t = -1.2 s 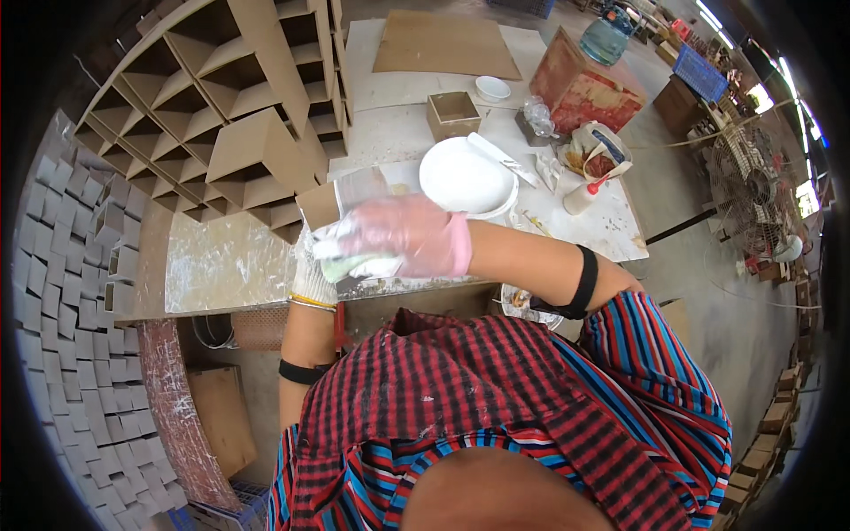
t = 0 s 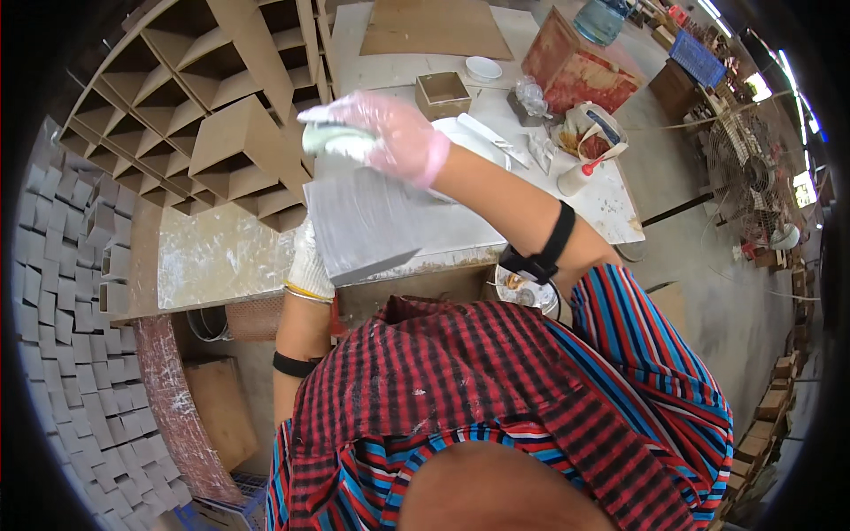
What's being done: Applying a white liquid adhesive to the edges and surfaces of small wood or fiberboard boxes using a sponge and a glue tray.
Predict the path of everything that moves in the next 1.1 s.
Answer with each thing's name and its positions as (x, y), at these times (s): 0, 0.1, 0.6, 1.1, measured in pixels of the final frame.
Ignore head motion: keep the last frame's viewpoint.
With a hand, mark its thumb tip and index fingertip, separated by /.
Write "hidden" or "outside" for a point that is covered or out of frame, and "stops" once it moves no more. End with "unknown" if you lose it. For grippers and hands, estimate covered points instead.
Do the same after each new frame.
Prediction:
pale green sponge: (340, 141) (341, 219) (360, 223) (391, 140)
right hand: (336, 147)/(312, 121) (341, 213)/(305, 192) (360, 227)/(327, 206) (384, 118)/(373, 102)

